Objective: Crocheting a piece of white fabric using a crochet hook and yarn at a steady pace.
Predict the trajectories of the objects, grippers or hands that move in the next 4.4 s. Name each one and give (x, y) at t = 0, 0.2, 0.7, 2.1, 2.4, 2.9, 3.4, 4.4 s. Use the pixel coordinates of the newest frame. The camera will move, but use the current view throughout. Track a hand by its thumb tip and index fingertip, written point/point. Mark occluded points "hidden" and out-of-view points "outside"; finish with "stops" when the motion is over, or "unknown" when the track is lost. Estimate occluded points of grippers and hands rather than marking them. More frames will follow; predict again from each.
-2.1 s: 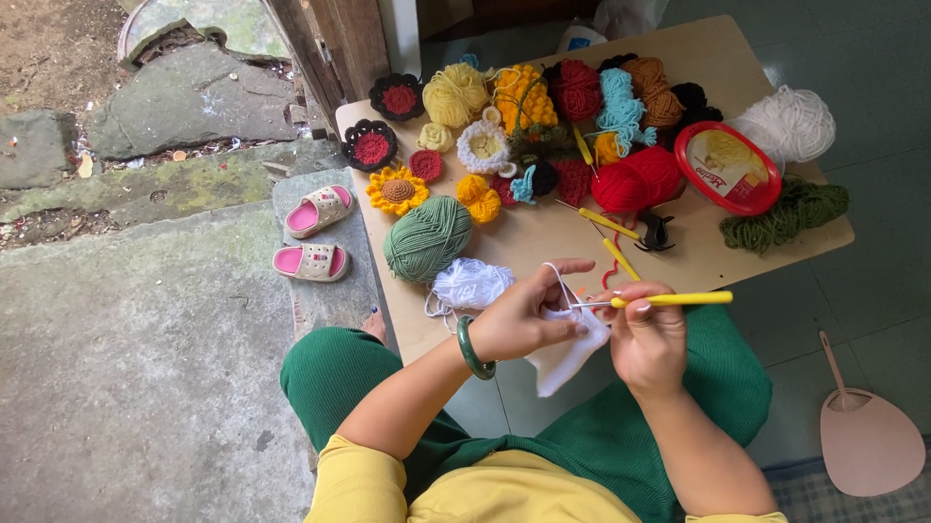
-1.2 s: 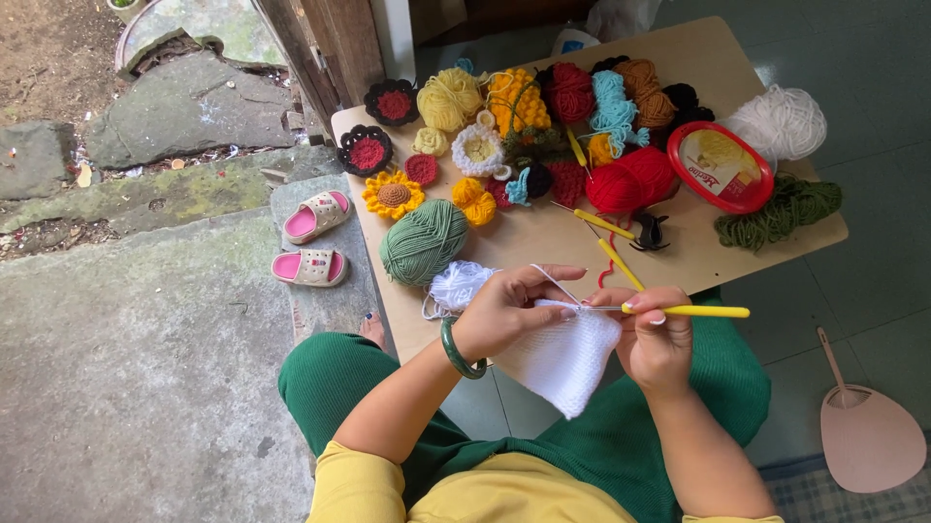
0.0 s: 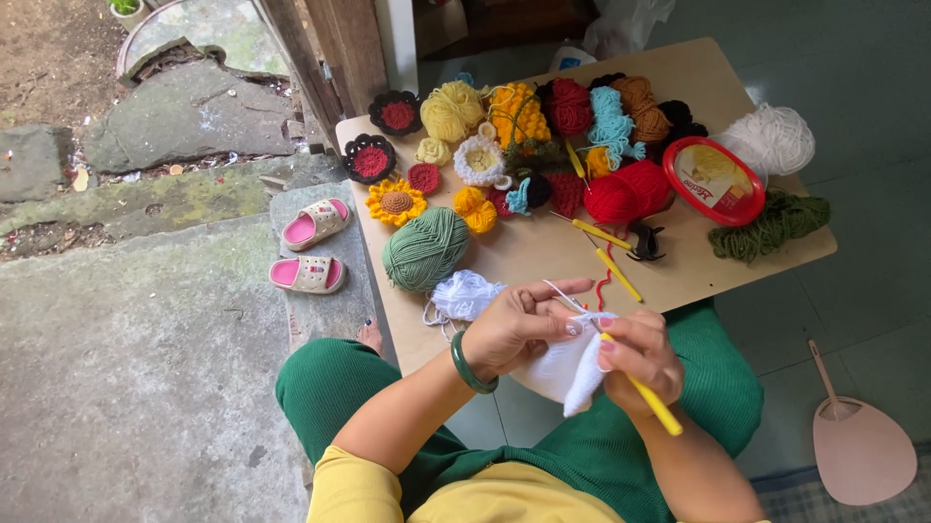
yellow-handled crochet hook: (640, 385) (658, 367) (632, 382) (659, 336) (663, 344) (655, 317) (656, 345) (631, 309)
white crocheted fabric piece: (567, 363) (559, 355) (548, 347) (548, 368) (534, 369) (534, 370) (532, 374) (564, 355)
left hand: (581, 330)/(586, 286) (563, 321)/(570, 266) (542, 313)/(561, 301) (566, 360)/(600, 284) (548, 361)/(605, 305) (545, 359)/(604, 307) (541, 352)/(604, 305) (578, 337)/(583, 265)
right hand: (595, 358)/(596, 352) (619, 359)/(605, 342) (590, 354)/(581, 349) (630, 346)/(612, 335) (629, 350)/(609, 345) (629, 325)/(606, 322) (620, 347)/(600, 343) (614, 310)/(597, 303)

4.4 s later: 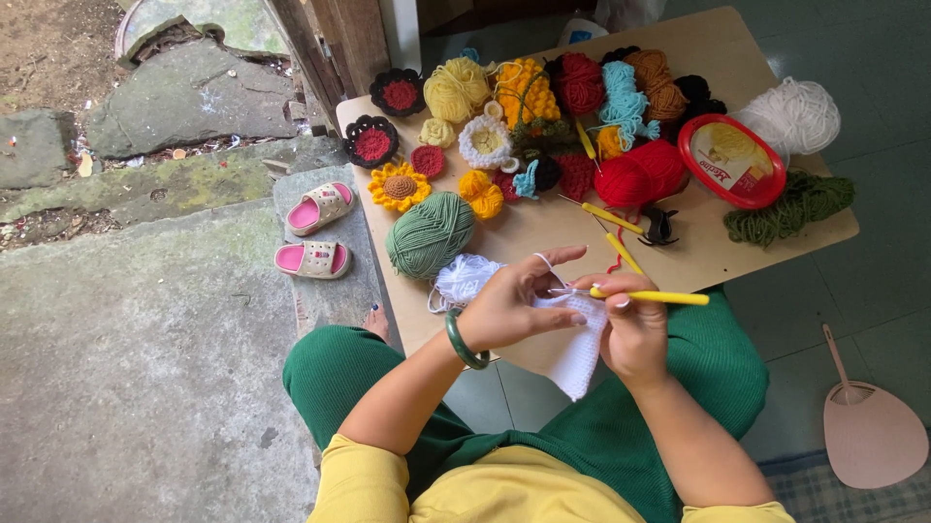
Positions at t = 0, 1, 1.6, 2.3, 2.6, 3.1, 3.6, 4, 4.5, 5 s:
yellow-handled crochet hook: (640, 295) (655, 281) (667, 323) (617, 362) (658, 354) (669, 297) (662, 311) (663, 324) (662, 310) (649, 301)
white crocheted fabric piece: (570, 343) (559, 344) (560, 349) (561, 345) (553, 346) (563, 339) (554, 360) (535, 362) (526, 365) (576, 349)
left hand: (585, 324)/(591, 249) (566, 304)/(570, 248) (560, 307)/(570, 254) (579, 306)/(572, 253) (565, 308)/(569, 253) (568, 306)/(570, 246) (577, 335)/(589, 252) (556, 344)/(593, 272) (540, 340)/(599, 292) (575, 327)/(584, 261)
right hand: (623, 296)/(605, 289) (644, 284)/(623, 280) (628, 326)/(614, 313) (581, 328)/(585, 329) (614, 339)/(606, 328) (656, 301)/(632, 295) (636, 318)/(617, 306) (632, 333)/(614, 326) (633, 324)/(610, 317) (621, 308)/(602, 298)

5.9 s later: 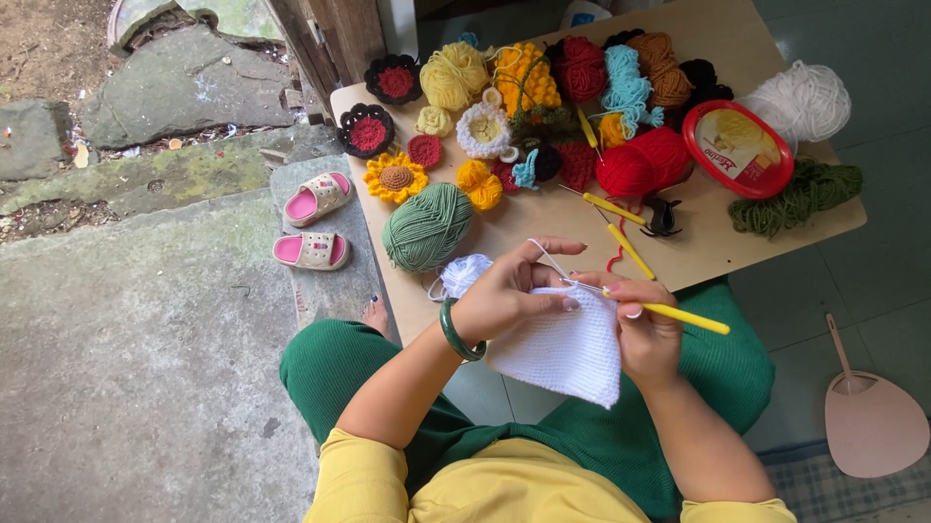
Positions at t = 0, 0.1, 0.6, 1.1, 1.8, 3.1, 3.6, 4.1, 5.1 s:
yellow-handled crochet hook: (658, 308) (666, 301) (680, 301) (643, 358) (624, 364) (665, 326) (657, 294) stops
white crocheted fabric piece: (563, 344) (567, 345) (566, 351) (579, 341) (561, 344) (546, 336) (571, 333) (541, 349) (526, 362)
left hand: (571, 307)/(578, 246) (574, 306)/(580, 248) (572, 308)/(581, 253) (561, 295)/(564, 246) (580, 300)/(583, 256) (551, 292)/(574, 245) (580, 305)/(584, 235) (570, 328)/(594, 254) (553, 348)/(602, 296)
right hand: (635, 311)/(616, 297) (646, 304)/(624, 293) (663, 307)/(640, 299) (590, 332)/(590, 323) (589, 334)/(589, 328) (627, 314)/(609, 305) (637, 290)/(620, 285) (634, 306)/(619, 301) (630, 312)/(607, 308)

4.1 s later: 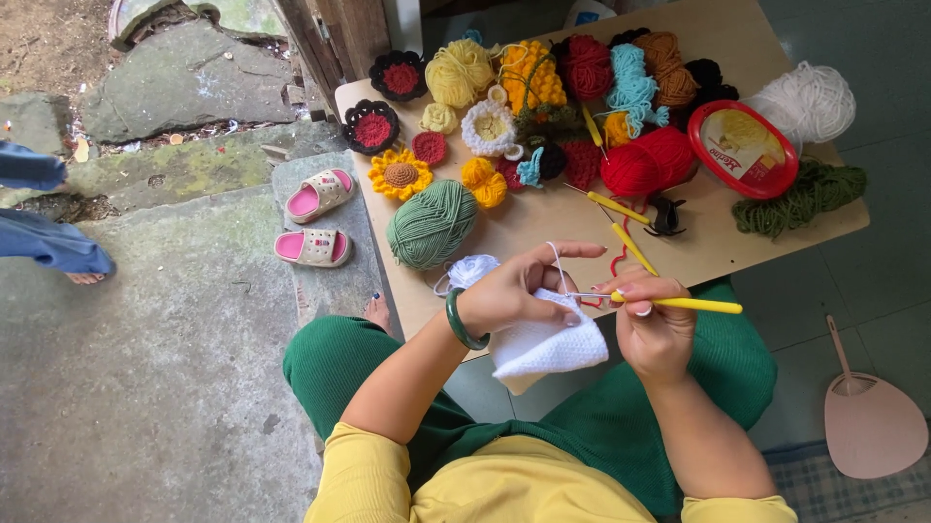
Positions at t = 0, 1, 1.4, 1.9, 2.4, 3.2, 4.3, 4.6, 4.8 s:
yellow-handled crochet hook: (666, 301) (666, 294) (663, 317) (669, 309) (678, 322) (673, 292) (661, 279) (676, 286) (677, 301)
white crocheted fabric piece: (547, 344) (531, 357) (573, 351) (573, 349) (545, 353) (544, 353) (563, 332) (564, 341) (565, 340)
left hand: (576, 323)/(600, 251) (559, 344)/(608, 293) (584, 328)/(602, 256) (591, 324)/(605, 255) (571, 343)/(607, 276) (569, 340)/(603, 275) (571, 294)/(581, 235) (569, 303)/(583, 247) (567, 303)/(579, 247)
right hand: (641, 303)/(624, 298) (636, 308)/(613, 304) (630, 321)/(613, 315) (635, 316)/(628, 308) (645, 334)/(628, 324) (649, 300)/(626, 298) (649, 278)/(627, 276) (660, 290)/(639, 286) (642, 306)/(627, 297)

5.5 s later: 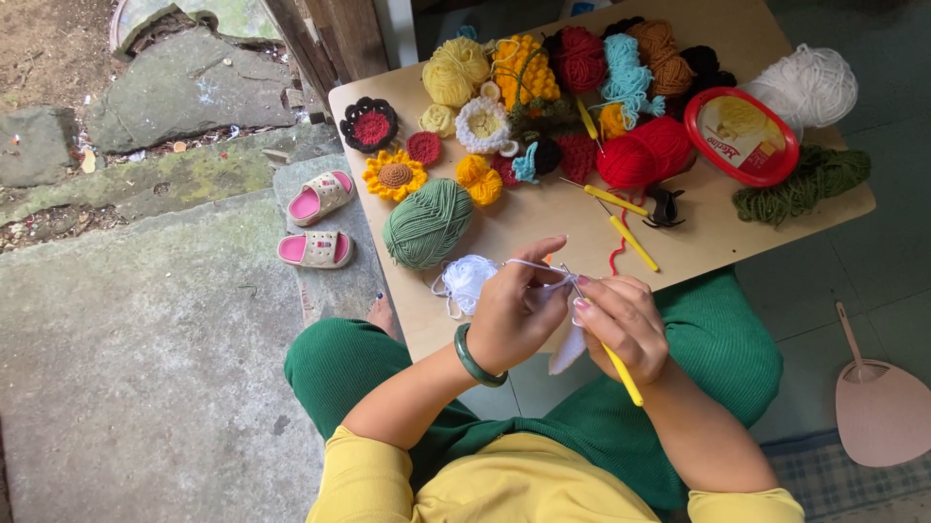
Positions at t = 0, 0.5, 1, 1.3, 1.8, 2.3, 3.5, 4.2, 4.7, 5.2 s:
yellow-handled crochet hook: (611, 353) (644, 345) (669, 287) (651, 303) (665, 306) (661, 306) (654, 267) (655, 326) (607, 351) (649, 338)
white crocheted fabric piece: (567, 334) (552, 337) (567, 317) (567, 327) (547, 344) (525, 351) (563, 327) (573, 334) (567, 331) (548, 332)
left hand: (561, 289)/(557, 236) (566, 298)/(574, 238) (561, 282)/(568, 223) (577, 296)/(576, 225) (569, 317)/(590, 241) (550, 328)/(597, 273) (572, 289)/(578, 235) (560, 291)/(568, 241) (564, 287)/(559, 235) (566, 296)/(571, 238)
right hand: (573, 319)/(572, 311) (601, 331)/(595, 316) (651, 291)/(625, 282) (630, 302)/(613, 290) (637, 309)/(622, 301) (631, 317)/(611, 310) (650, 269)/(627, 266) (611, 321)/(604, 308) (574, 324)/(572, 314) (607, 332)/(603, 315)

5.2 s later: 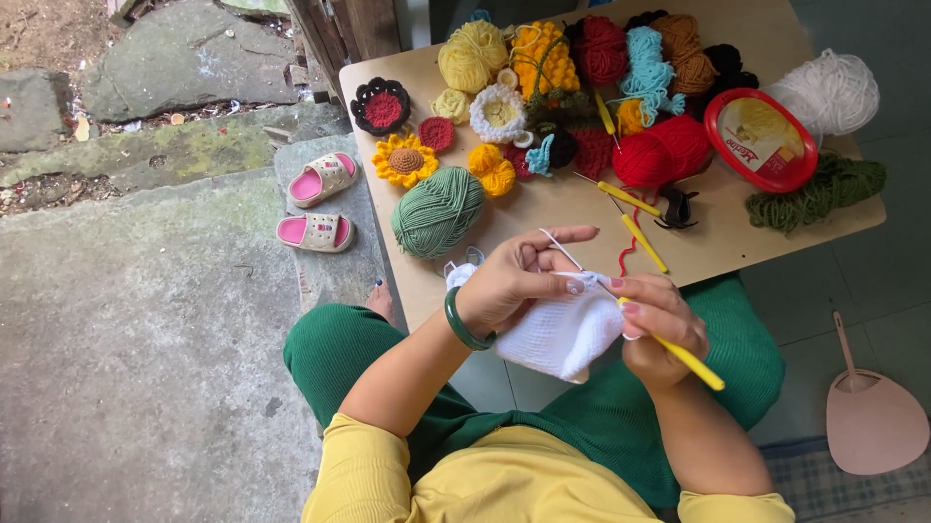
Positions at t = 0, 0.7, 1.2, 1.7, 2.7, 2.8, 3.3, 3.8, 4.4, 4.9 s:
yellow-handled crochet hook: (666, 340) (688, 286) (685, 312) (682, 316) (678, 275) (683, 281) (676, 333) (623, 350) (669, 336) (684, 278)
white crocheted fabric piece: (561, 328) (585, 318) (566, 346) (544, 350) (573, 328) (574, 330) (587, 328) (578, 324) (561, 314) (576, 311)
left hand: (582, 293)/(589, 234) (581, 288)/(594, 223) (590, 319)/(615, 245) (565, 328)/(614, 267) (585, 291)/(596, 240) (584, 291)/(595, 242) (579, 287)/(589, 242) (599, 291)/(593, 236) (575, 278)/(586, 213) (587, 275)/(596, 208)
right hand: (623, 332)/(619, 315) (672, 287)/(645, 281) (657, 316)/(638, 302) (653, 326)/(632, 315) (669, 280)/(644, 276) (669, 283)/(646, 280) (630, 323)/(623, 309) (590, 323)/(592, 319) (624, 313)/(613, 302) (672, 278)/(647, 270)

